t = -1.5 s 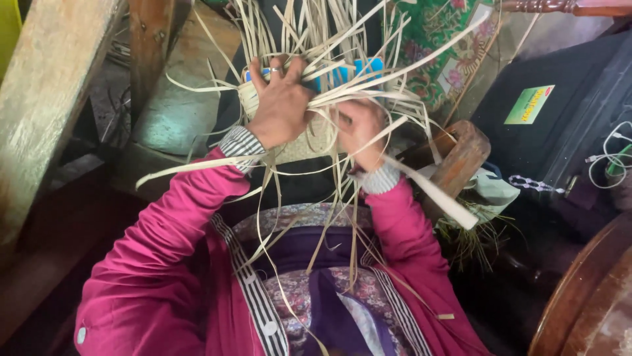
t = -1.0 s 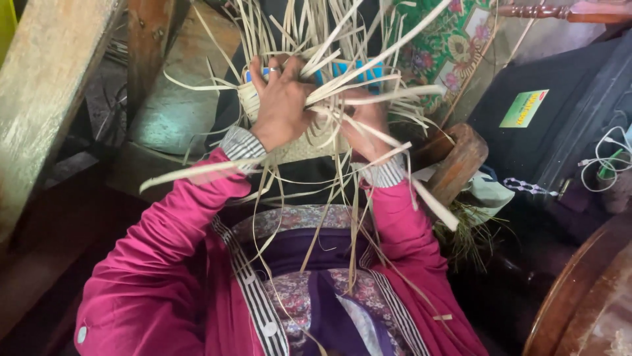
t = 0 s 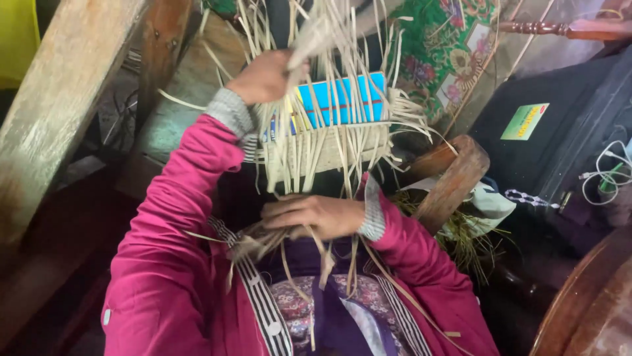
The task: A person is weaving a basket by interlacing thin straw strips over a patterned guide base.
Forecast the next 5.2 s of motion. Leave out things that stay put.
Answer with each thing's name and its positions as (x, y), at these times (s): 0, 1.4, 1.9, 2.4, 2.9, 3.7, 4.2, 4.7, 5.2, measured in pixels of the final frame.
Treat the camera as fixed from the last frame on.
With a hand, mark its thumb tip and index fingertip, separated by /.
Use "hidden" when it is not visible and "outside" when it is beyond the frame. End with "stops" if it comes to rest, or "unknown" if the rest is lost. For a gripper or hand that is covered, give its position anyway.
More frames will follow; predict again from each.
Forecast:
partly woven straw basket on a blue and yellow box: (324, 124) (323, 119) (320, 116) (317, 118) stops
left hand: (299, 75)/(309, 62) (340, 128)/(335, 120) (337, 125)/(330, 125) (330, 126)/(326, 126) (330, 127)/(327, 129) (335, 127)/(330, 126) (331, 126)/(329, 123) (335, 125)/(333, 120) (345, 127)/(333, 118)
right hand: (292, 233)/(266, 223) (395, 133)/(387, 127) (388, 119)/(391, 119) (383, 132)/(387, 125) (355, 154)/(352, 117) (412, 8)/outside (330, 100)/(335, 96) (341, 122)/(347, 113) (343, 138)/(342, 135)

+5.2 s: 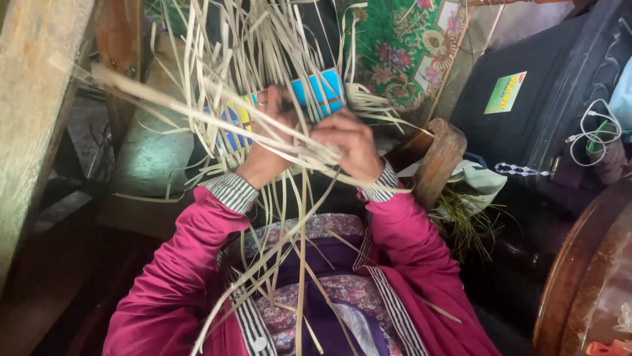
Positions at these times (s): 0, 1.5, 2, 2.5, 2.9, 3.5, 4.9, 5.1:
left hand: (313, 128)/(300, 120) (306, 126)/(307, 118) (304, 127)/(306, 123) (314, 124)/(308, 120) (309, 121)/(307, 121) (317, 125)/(316, 118) (316, 121)/(312, 124) (306, 124)/(307, 125)
right hand: (312, 140)/(311, 136) (316, 104)/(321, 101) (310, 73)/(333, 63) (326, 125)/(318, 87) (323, 100)/(328, 97) (353, 113)/(354, 109) (330, 120)/(342, 118) (331, 121)/(341, 129)

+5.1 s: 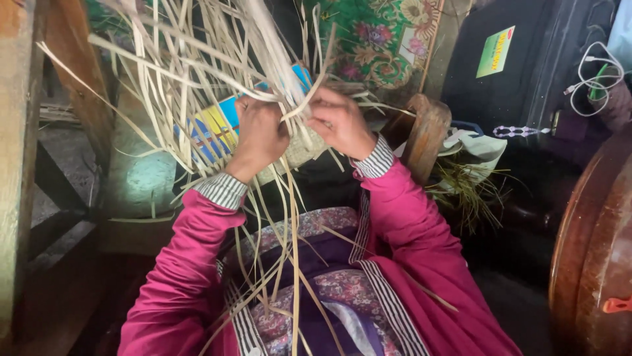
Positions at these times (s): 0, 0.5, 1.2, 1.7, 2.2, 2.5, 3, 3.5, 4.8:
partly woven straw basket on a blue and yellow box: (251, 123) (251, 122) (252, 123) (258, 123) (260, 121) (260, 119) (260, 124) (250, 130) (255, 135)
left hand: (280, 125)/(281, 126) (300, 122)/(298, 110) (288, 121)/(292, 115) (283, 130)/(297, 121) (291, 124)/(289, 115) (299, 119)/(309, 108) (301, 118)/(305, 104) (281, 90)/(279, 96) (329, 175)/(329, 136)
right hand: (301, 120)/(312, 125) (286, 84)/(305, 85) (291, 88)/(290, 81) (310, 95)/(306, 92) (311, 99)/(307, 83) (317, 101)/(318, 98) (324, 105)/(320, 97) (306, 126)/(305, 127) (329, 218)/(293, 212)

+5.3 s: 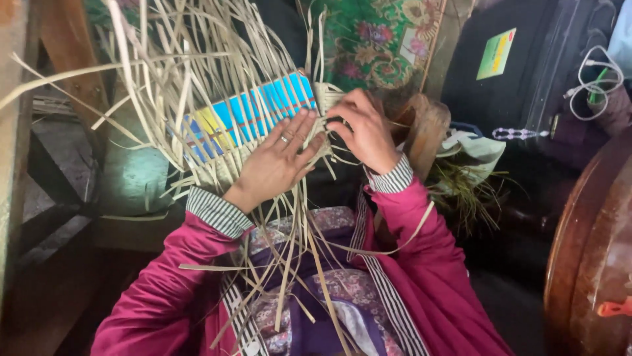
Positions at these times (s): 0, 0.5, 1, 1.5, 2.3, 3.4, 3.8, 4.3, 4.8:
partly woven straw basket on a blue and yellow box: (253, 129) (252, 129) (252, 129) (269, 135) (250, 132) (251, 130) (254, 127) (255, 127) (237, 131)
left hand: (317, 166)/(323, 136) (317, 168)/(323, 138) (312, 166)/(321, 135) (324, 165)/(335, 136) (302, 134)/(317, 120) (308, 133)/(316, 123) (316, 135)/(319, 124) (311, 117)/(314, 114) (288, 135)/(287, 131)
right hand: (327, 126)/(329, 116) (326, 117)/(326, 112) (317, 131)/(312, 131) (317, 248)/(323, 266) (332, 134)/(332, 133) (331, 124)/(329, 118) (336, 120)/(328, 120) (368, 94)/(362, 98) (379, 138)/(374, 147)

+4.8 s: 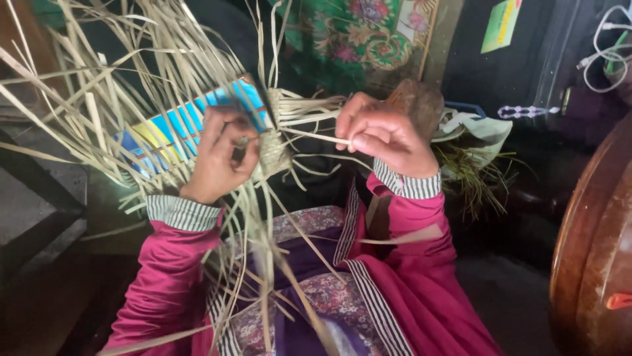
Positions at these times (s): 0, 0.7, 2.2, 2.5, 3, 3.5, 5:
partly woven straw basket on a blue and yellow box: (199, 138) (195, 146) (184, 147) (200, 137) (201, 140) (207, 143) (219, 147)
left hand: (257, 138)/(256, 134) (254, 164)/(252, 160) (241, 122)/(237, 136) (255, 103)/(245, 110) (260, 116)/(250, 119) (228, 136)/(213, 144) (220, 163)/(250, 137)
right hand: (351, 139)/(347, 149) (205, 147)/(200, 159) (260, 133)/(263, 121) (268, 142)/(258, 114) (257, 144)/(255, 140) (245, 158)/(241, 140) (239, 114)/(249, 91)

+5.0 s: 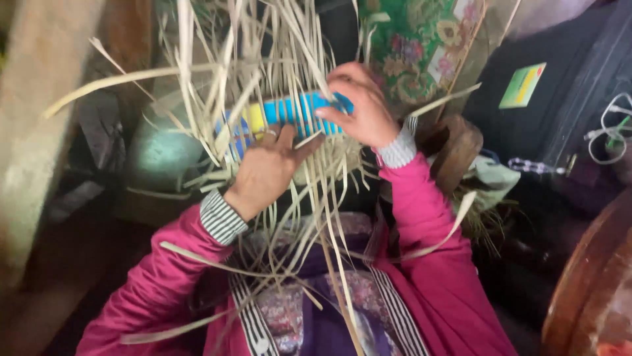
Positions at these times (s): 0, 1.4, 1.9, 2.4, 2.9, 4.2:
partly woven straw basket on a blue and yellow box: (288, 134) (290, 142) (289, 141) (282, 141) stops
left hand: (285, 149)/(322, 131) (293, 147)/(301, 140) (285, 156)/(294, 152) (258, 159)/(266, 157) (251, 152)/(254, 149) (260, 173)/(267, 163)
right hand: (317, 108)/(327, 90) (335, 132)/(328, 134) (307, 146)/(306, 145) (289, 146)/(299, 141) (282, 145)/(289, 140) (284, 151)/(283, 101)

